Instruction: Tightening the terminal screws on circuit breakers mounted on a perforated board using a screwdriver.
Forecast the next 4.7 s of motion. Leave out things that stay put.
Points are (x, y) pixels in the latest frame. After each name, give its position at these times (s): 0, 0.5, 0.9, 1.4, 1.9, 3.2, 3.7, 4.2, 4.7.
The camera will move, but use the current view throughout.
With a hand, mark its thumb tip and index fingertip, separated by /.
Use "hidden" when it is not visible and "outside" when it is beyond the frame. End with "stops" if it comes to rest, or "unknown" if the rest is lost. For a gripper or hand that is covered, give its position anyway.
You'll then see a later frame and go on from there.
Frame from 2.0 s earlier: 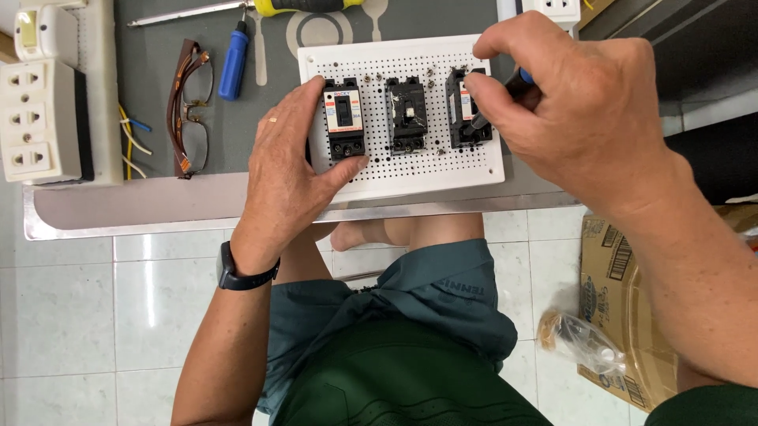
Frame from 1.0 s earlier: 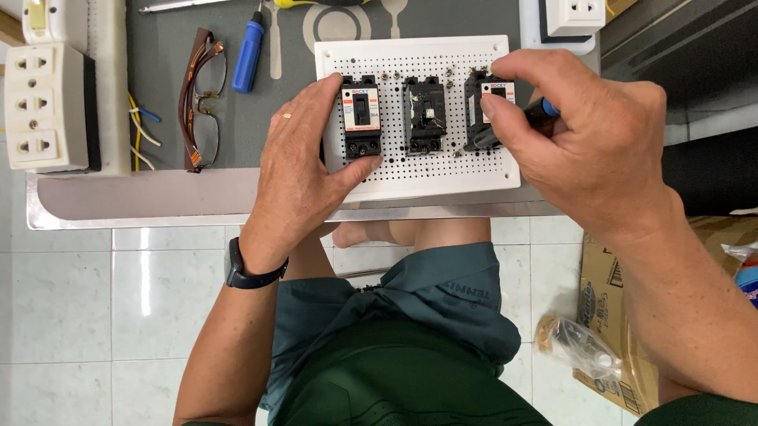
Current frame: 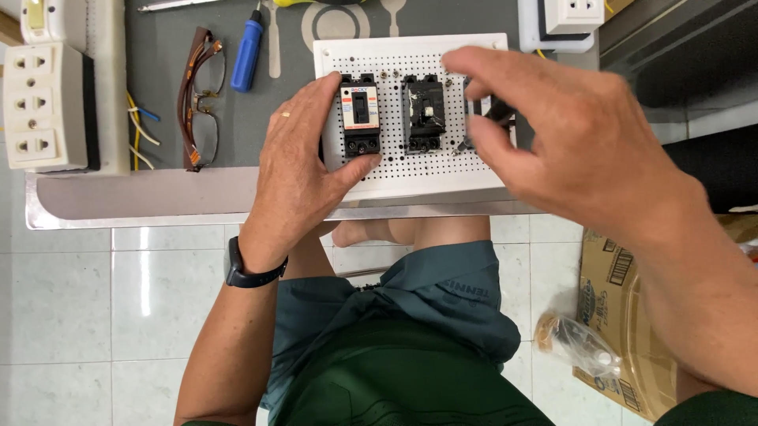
blue and black screwdriver: (497, 115) (508, 114) (504, 115) (505, 109) (513, 111) (600, 88) (575, 95) (587, 84) (581, 84)
right hand: (490, 112)/(459, 64) (488, 92)/(478, 59) (496, 107)/(463, 65) (495, 110)/(471, 57) (482, 103)/(493, 56) (605, 97)/(584, 9) (579, 101)/(544, 36) (545, 73)/(563, 22) (549, 69)/(557, 37)

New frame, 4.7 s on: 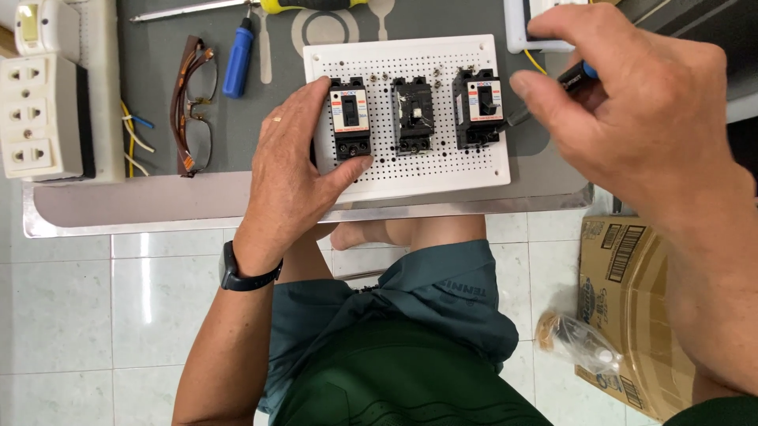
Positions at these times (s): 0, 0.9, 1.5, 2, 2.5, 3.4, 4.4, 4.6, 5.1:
blue and black screwdriver: (566, 83) (564, 101) (562, 98) (561, 93) (558, 99) (558, 102) (570, 87) (555, 100) (574, 92)
right hand: (535, 69)/(541, 38) (535, 86)/(512, 53) (541, 81)/(520, 55) (544, 80)/(510, 55) (534, 84)/(507, 67) (552, 96)/(521, 51) (543, 93)/(555, 83) (548, 119)/(531, 26) (534, 89)/(533, 42)

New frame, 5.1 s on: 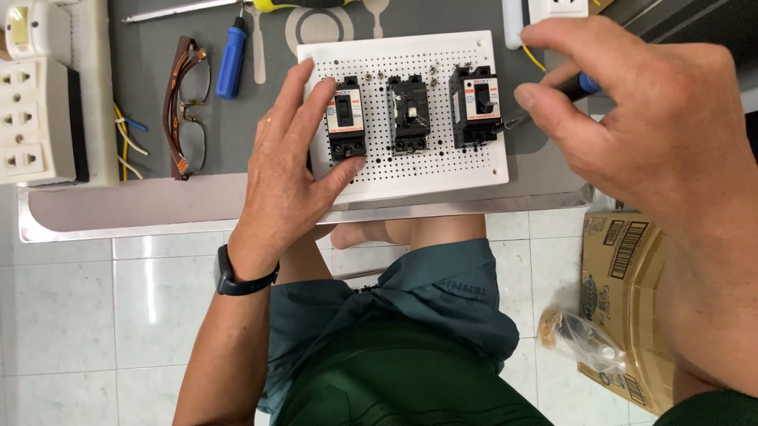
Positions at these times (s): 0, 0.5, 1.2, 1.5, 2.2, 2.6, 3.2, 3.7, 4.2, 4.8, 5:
blue and black screwdriver: (571, 90) (560, 97) (554, 97) (556, 94) (558, 101) (565, 83) (566, 75) (535, 73) (532, 84) (512, 88) (517, 91)
white perforated board with three circuit breakers: (403, 115) (401, 116) (402, 116) (402, 116) (402, 116) (402, 118) (402, 116) (386, 106) (412, 118) stops
left hand: (360, 158)/(327, 84) (360, 159)/(326, 84) (360, 159)/(328, 85) (360, 160)/(326, 83) (359, 159)/(327, 86) (361, 158)/(328, 85) (364, 159)/(324, 78) (337, 151)/(314, 72) (355, 165)/(333, 97) (368, 164)/(330, 78) (371, 159)/(334, 80)
right hand: (531, 88)/(528, 40) (549, 87)/(525, 57) (535, 93)/(504, 47) (538, 93)/(506, 50) (535, 88)/(508, 64) (537, 80)/(523, 16) (538, 85)/(541, 42) (517, 79)/(502, 24) (516, 88)/(498, 49) (496, 99)/(513, 112) (500, 84)/(512, 104)

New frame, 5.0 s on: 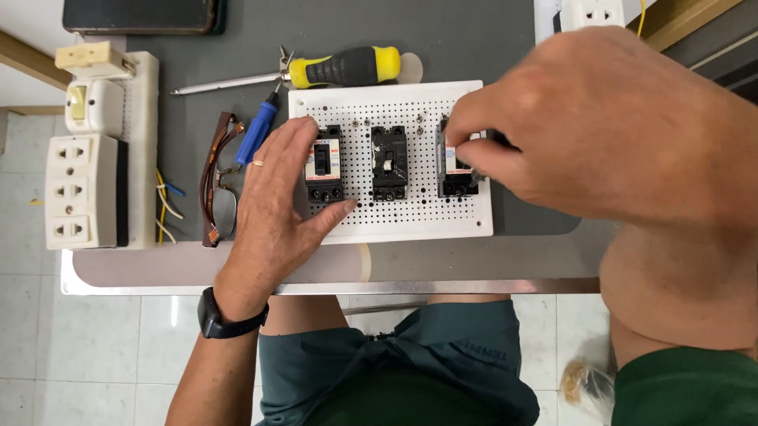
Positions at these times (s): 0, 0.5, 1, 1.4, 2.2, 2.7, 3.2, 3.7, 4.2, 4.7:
blue and black screwdriver: (495, 142) (522, 138) (534, 144) (532, 148) (515, 160) (518, 155) (530, 150) (531, 145) (531, 153) (531, 152)
right hand: (476, 135)/(492, 154) (488, 121)/(494, 102) (498, 145)/(502, 95) (498, 146)/(505, 105) (491, 166)/(501, 114) (502, 139)/(485, 120) (513, 119)/(488, 97) (531, 140)/(505, 92) (508, 126)/(490, 114) (502, 144)/(494, 96)

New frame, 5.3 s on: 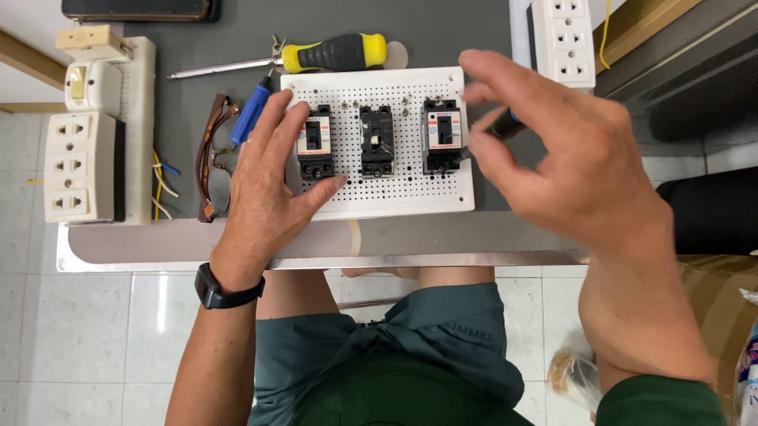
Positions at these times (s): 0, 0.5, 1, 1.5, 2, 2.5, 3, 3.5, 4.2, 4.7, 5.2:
blue and black screwdriver: (500, 128) (498, 126) (495, 126) (499, 123) (486, 131) (486, 123) (478, 128) (488, 125) (484, 121) (492, 119) (481, 126)
right hand: (481, 123)/(471, 70) (479, 111)/(465, 90) (490, 120)/(465, 78) (481, 111)/(467, 76) (475, 128)/(461, 69) (465, 117)/(450, 72) (472, 116)/(451, 81) (482, 98)/(453, 80) (478, 105)/(446, 80) (466, 95)/(441, 88) (465, 121)/(432, 75)

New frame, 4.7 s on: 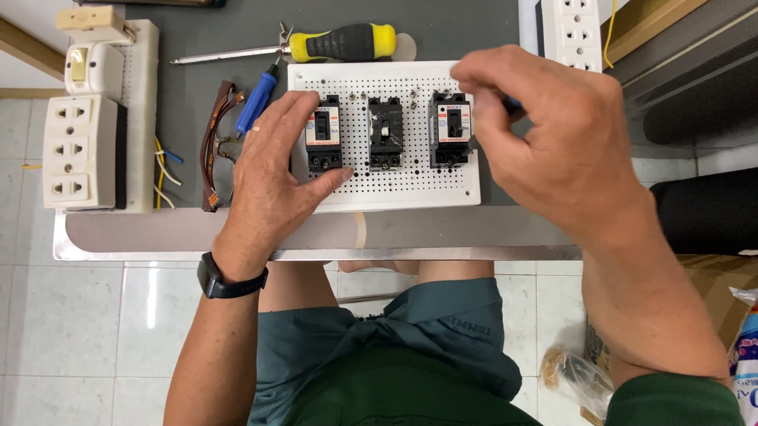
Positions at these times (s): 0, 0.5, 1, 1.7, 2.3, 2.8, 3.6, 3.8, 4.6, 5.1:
blue and black screwdriver: (508, 111) (497, 119) (509, 109) (502, 115) (506, 117) (510, 113) (505, 117) (495, 122) (498, 127) (505, 113)
right hand: (482, 86)/(458, 79) (480, 113)/(450, 65) (495, 97)/(476, 51) (497, 121)/(480, 24) (492, 110)/(477, 47) (504, 100)/(500, 86) (489, 109)/(466, 68) (495, 117)/(459, 65) (482, 125)/(457, 76) (475, 110)/(469, 62)

